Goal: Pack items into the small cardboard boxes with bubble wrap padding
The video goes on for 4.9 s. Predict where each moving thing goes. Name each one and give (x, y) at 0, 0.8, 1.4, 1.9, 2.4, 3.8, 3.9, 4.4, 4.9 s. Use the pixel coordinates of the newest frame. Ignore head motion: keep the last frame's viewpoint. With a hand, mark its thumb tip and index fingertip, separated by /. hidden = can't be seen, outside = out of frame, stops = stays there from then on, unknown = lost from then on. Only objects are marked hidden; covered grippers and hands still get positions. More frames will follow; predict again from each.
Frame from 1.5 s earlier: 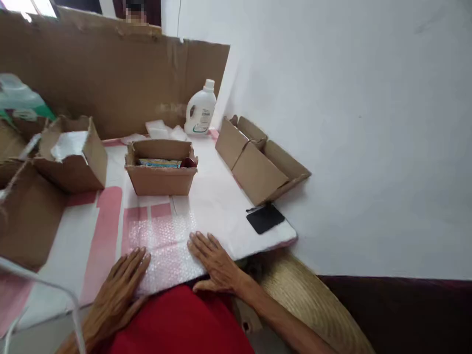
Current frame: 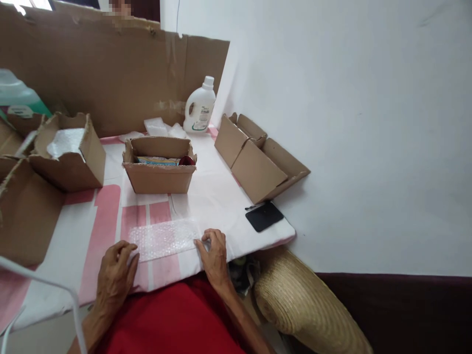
short bubble wrap sheet: (166, 239) (164, 236) (168, 240) (173, 243) (168, 248) (170, 222) (176, 221) (171, 226) (154, 144)
left hand: (135, 256)/(134, 247) (139, 265)/(143, 254) (143, 274)/(154, 271) (166, 284)/(169, 280) (151, 280)/(162, 275) (161, 223)/(164, 207) (171, 234)/(174, 214) (166, 233)/(168, 213) (128, 156)/(112, 121)
right hand: (200, 238)/(202, 240) (165, 260)/(165, 255) (153, 270)/(162, 253) (170, 274)/(168, 273) (185, 279)/(178, 276) (179, 218)/(180, 213) (181, 217)/(183, 206) (171, 238)/(172, 213) (168, 138)/(162, 148)

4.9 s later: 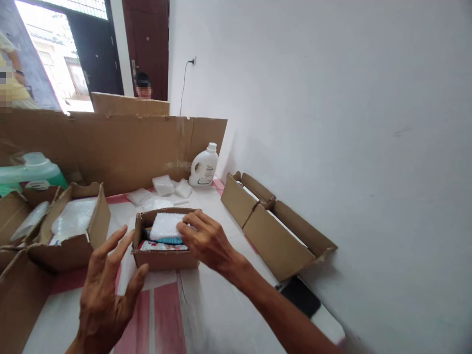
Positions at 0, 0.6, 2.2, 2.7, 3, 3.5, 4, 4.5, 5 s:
small cardboard box with colorful packets: (167, 244) (167, 238) outside (32, 310) (37, 324) stops
small cardboard box with white carton: (245, 200) (245, 200) (245, 200) (245, 200) (245, 200) (247, 197) (209, 207) (187, 225) (182, 228)
short bubble wrap sheet: (167, 227) (31, 315) stops
long bubble wrap sheet: (156, 205) (156, 205) (156, 205) (156, 205) (156, 205) (161, 204) (155, 211) (110, 192) (137, 340)
left hand: (142, 266)/(131, 233) (121, 256)/(122, 240) unknown
right hand: (184, 229)/(176, 237) (187, 221)/(184, 216) (87, 273)/(82, 256) (79, 316)/(87, 292) (184, 234)/(186, 219) (235, 195)/(238, 191) (208, 211)/(209, 212) (195, 230)/(191, 235) outside/(161, 258)

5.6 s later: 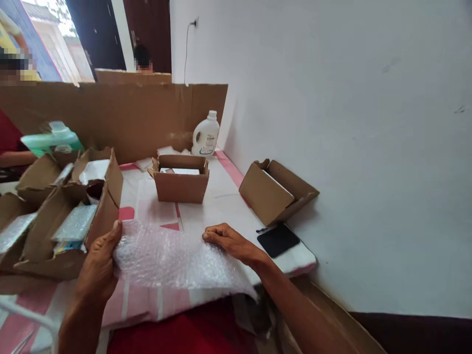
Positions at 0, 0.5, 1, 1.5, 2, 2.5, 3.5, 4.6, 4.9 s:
long bubble wrap sheet: (177, 258) (185, 258) (179, 256) (183, 261) (196, 264) (189, 267) (186, 255) stops
left hand: (126, 224)/(124, 247) (156, 262)/(154, 255) (161, 256)/(159, 257) (161, 263)/(152, 265) (182, 269)/(185, 261) (183, 285)/(186, 263) (164, 267)/(153, 239) (140, 278)/(137, 279) (144, 270)/(139, 272)
right hand: (201, 235)/(217, 245) (199, 243)/(205, 250) (197, 288)/(203, 274) (214, 266)/(215, 276) (209, 236)/(215, 243) (208, 209)/(208, 212) (219, 240)/(228, 217) (241, 260)/(242, 264) (240, 257)/(243, 265)

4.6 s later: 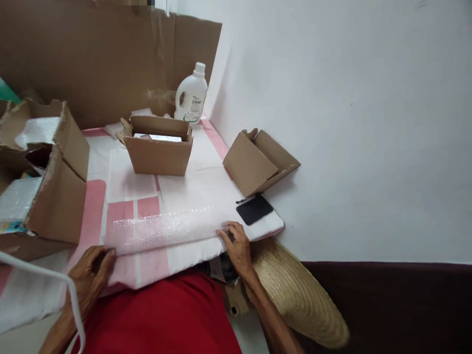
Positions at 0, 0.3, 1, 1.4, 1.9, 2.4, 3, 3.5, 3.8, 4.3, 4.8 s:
long bubble wrap sheet: (166, 231) (168, 231) (164, 229) (166, 228) (164, 230) (169, 229) (185, 224) (186, 223) (186, 222) (181, 224) (198, 217)
left hand: (114, 255)/(112, 255) (118, 248)/(114, 249) (136, 262)/(149, 243) (139, 264)/(147, 245) (138, 262)/(149, 243) (117, 250)/(110, 247) (156, 239)/(145, 249) (173, 235)/(168, 237) (158, 234)/(156, 230) (167, 239)/(159, 235) (186, 238)/(193, 223)
right hand: (220, 230)/(221, 233) (220, 227)/(222, 233) (223, 220)/(224, 224) (140, 273)/(150, 235) (192, 241)/(209, 215) (148, 251)/(146, 247) (152, 259)/(145, 250) (163, 264)/(157, 263) (166, 250)/(167, 238) (170, 246)/(167, 240) (194, 225)/(195, 225)

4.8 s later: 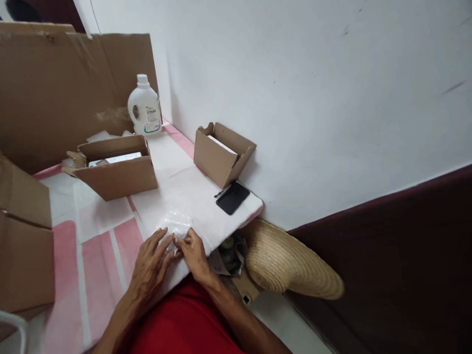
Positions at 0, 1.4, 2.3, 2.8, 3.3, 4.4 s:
small cardboard box with white carton: (115, 168) (115, 168) (115, 168) (113, 164) (137, 164) (57, 187)
long bubble wrap sheet: (176, 228) (166, 225) (104, 161) (109, 154) (132, 155) (32, 180)
left hand: (170, 254)/(173, 236) (152, 225)/(158, 230) (85, 166)/(100, 165) (97, 159)/(95, 153) unknown
right hand: (174, 237)/(176, 236) (176, 232)/(174, 229) (119, 169)/(115, 162) (122, 145)/(122, 141) (165, 160)/(164, 155) (68, 141)/(57, 157)

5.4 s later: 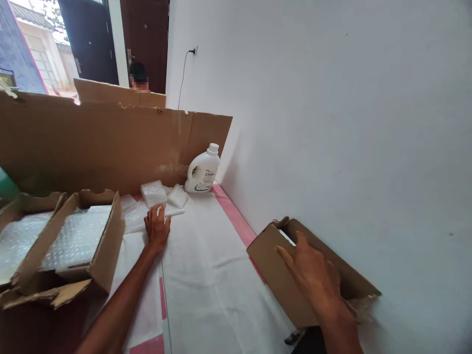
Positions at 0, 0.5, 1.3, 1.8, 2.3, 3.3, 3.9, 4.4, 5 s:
small cardboard box with plain white item: (306, 273) (309, 275) (183, 303) (179, 318) stops
wide bubble wrap sheet: (129, 206) (136, 206) outside hidden hidden outside outside outside outside
left hand: (167, 216)/(165, 206) (153, 192)/(150, 195) outside unknown
right hand: (281, 245)/(289, 238) (285, 249)/(285, 254) outside/(155, 328) unknown

